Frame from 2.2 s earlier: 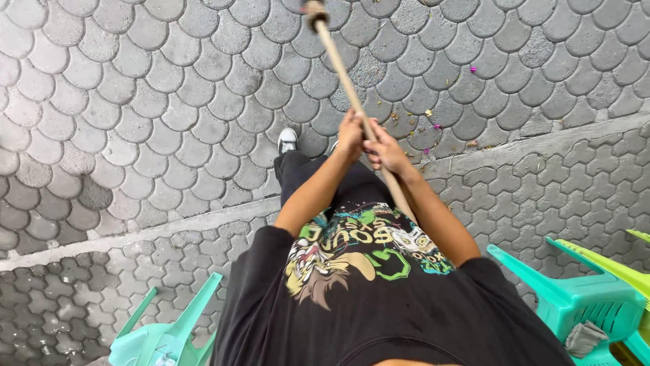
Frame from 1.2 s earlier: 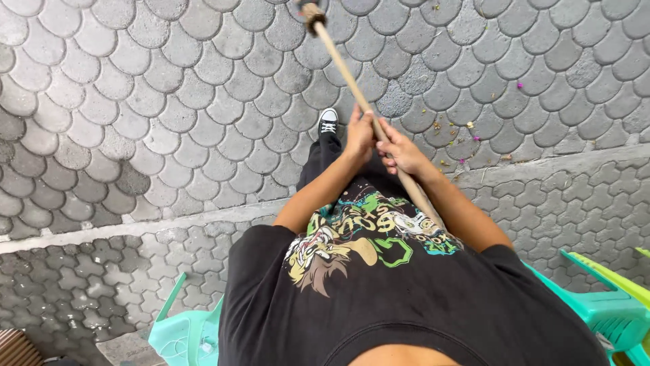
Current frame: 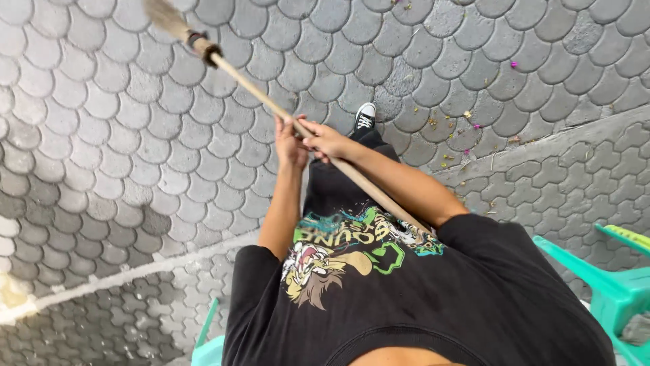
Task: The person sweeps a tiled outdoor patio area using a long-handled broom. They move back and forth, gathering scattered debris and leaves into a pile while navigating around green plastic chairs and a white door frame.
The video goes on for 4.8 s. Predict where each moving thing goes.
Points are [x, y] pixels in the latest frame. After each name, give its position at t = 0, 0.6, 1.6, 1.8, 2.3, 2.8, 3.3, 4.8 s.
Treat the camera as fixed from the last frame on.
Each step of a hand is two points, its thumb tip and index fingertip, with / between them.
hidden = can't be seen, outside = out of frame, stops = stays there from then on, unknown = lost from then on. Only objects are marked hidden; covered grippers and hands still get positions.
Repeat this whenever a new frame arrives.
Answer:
long-handled wooden broom: [264, 100] [425, 50] [359, 17] [281, 17] [281, 17] outside outside outside
left hand: [288, 118]/[276, 113] [435, 76]/[416, 65] [375, 41]/[362, 34] [297, 31]/[287, 30] [304, 45]/[301, 44] outside outside outside
right hand: [307, 141]/[303, 118] [438, 103]/[444, 78] [367, 68]/[374, 42] [297, 57]/[296, 26] [304, 60]/[305, 42] [294, 10]/outside outside outside

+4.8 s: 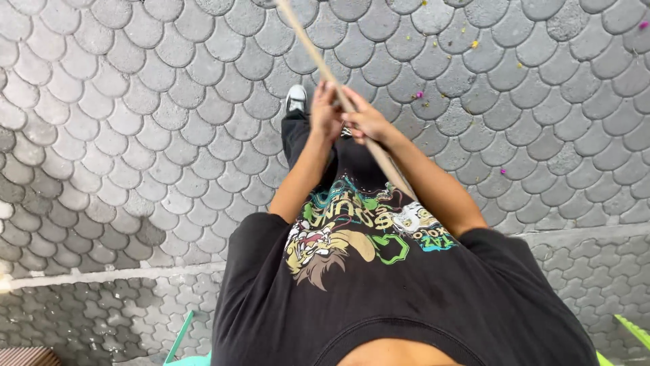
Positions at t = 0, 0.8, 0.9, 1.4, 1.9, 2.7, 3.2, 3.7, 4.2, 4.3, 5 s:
long-handled wooden broom: [321, 64] [364, 45] [325, 32] [288, 33] [299, 2] outside outside outside outside outside outside
left hand: [332, 85]/[322, 78] [369, 75]/[362, 65] [332, 57]/[327, 50] [309, 72]/[301, 66] [307, 35]/[302, 28] [379, 18]/[369, 11] outside outside outside outside [259, 17]/[252, 13]
right hand: [344, 116]/[345, 86] [362, 107]/[375, 80] [333, 92]/[343, 63] [303, 96]/[313, 79] [308, 66]/[316, 39] [381, 46]/[392, 20] [320, 20]/outside outside outside outside [253, 42]/[263, 18]

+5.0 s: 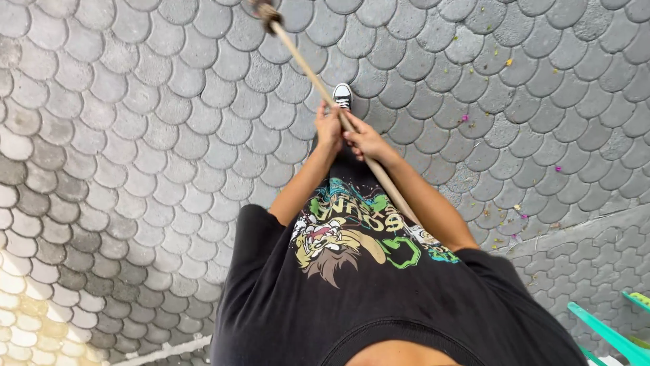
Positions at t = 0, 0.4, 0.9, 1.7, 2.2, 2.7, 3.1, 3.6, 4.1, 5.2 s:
long-handled wooden broom: [316, 81] [361, 113] [177, 127] [275, 76] [383, 53] outside outside outside outside outside
left hand: [337, 100]/[326, 95] [375, 130]/[364, 120] [207, 142]/[197, 136] [286, 99]/[278, 89] [389, 83]/[377, 71] [317, 9]/[312, 10] [363, 6]/[366, 6] outside outside outside
right hand: [348, 130]/[350, 106] [369, 164]/[377, 139] [219, 164]/[214, 142] [292, 130]/[299, 105] [388, 106]/[397, 87] [341, 60]/[346, 26] [368, 38]/[377, 20] outside outside outside

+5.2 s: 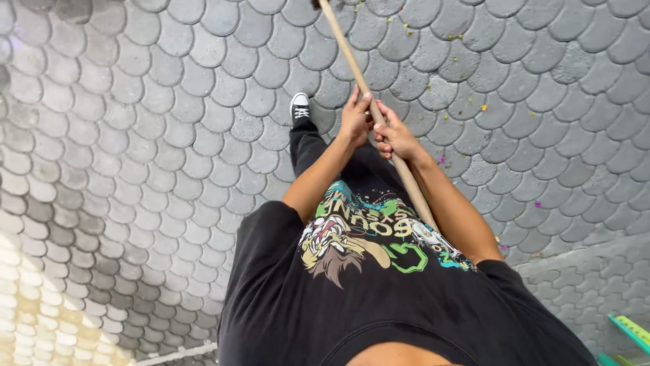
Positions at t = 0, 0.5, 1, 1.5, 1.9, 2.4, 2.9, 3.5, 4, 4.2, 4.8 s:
long-handled wooden broom: [360, 77] [413, 90] [352, 79] [400, 63] [236, 21] [358, 23] [236, 5] [394, 41] outside outside outside
left hand: [367, 95]/[354, 87] [417, 107]/[404, 98] [370, 110]/[359, 103] [403, 94]/[390, 81] [257, 48]/[249, 44] [363, 51]/[356, 39] [260, 29]/[254, 28] [410, 58]/[401, 49] [249, 12]/[246, 10] [278, 4]/[280, 5] outside
right hand: [375, 126]/[378, 102] [422, 141]/[428, 120] [380, 144]/[386, 121] [412, 117]/[411, 103] [268, 64]/[272, 44] [351, 64]/[362, 50] [274, 61]/[278, 39] [400, 88]/[406, 71] [265, 33]/[263, 12] [283, 23]/[287, 7] outside

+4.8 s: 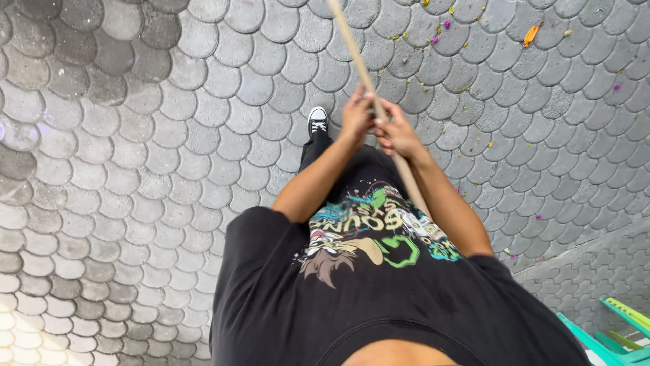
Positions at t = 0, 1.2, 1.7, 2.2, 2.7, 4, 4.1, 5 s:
long-handled wooden broom: [364, 73] [296, 16] [479, 16] outside outside outside outside outside
left hand: [371, 93]/[360, 86] [319, 40]/[315, 39] [481, 46]/[471, 44] outside outside outside outside outside
right hand: [379, 119]/[381, 100] [342, 70]/[340, 45] [481, 69]/[492, 49] [377, 28]/[378, 2] [453, 13]/outside outside outside outside

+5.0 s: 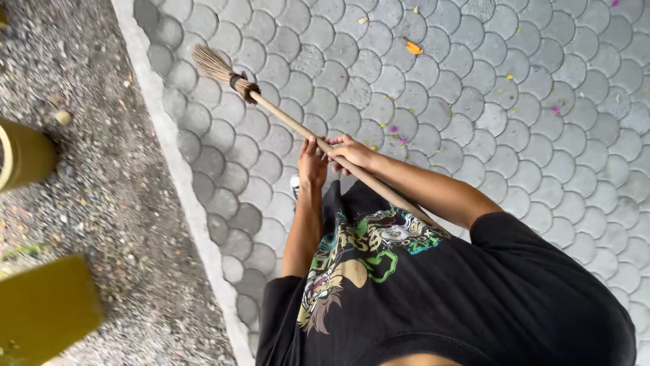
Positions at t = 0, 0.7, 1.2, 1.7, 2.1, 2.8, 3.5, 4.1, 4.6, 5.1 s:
long-handled wooden broom: [290, 122] [320, 89] [316, 30] [311, 63] [265, 184] [234, 168] [251, 159] [253, 245] [302, 212] [309, 191]
left hand: [311, 137]/[310, 135] [302, 105]/[306, 107] [305, 45]/[310, 56] [310, 102]/[303, 104] [261, 200]/[256, 202] [216, 185]/[218, 183] [243, 168]/[241, 171] [258, 234]/[264, 228] [296, 218]/[300, 218] [295, 208]/[300, 204]
right hand: [329, 153]/[329, 142] [329, 129]/[337, 115] [320, 69]/[324, 69] [278, 100]/[289, 103] [212, 190]/[231, 192] [166, 172]/[199, 181] [191, 174]/[216, 179] [228, 238]/[246, 246] [249, 229]/[271, 229] [264, 219]/[280, 216]

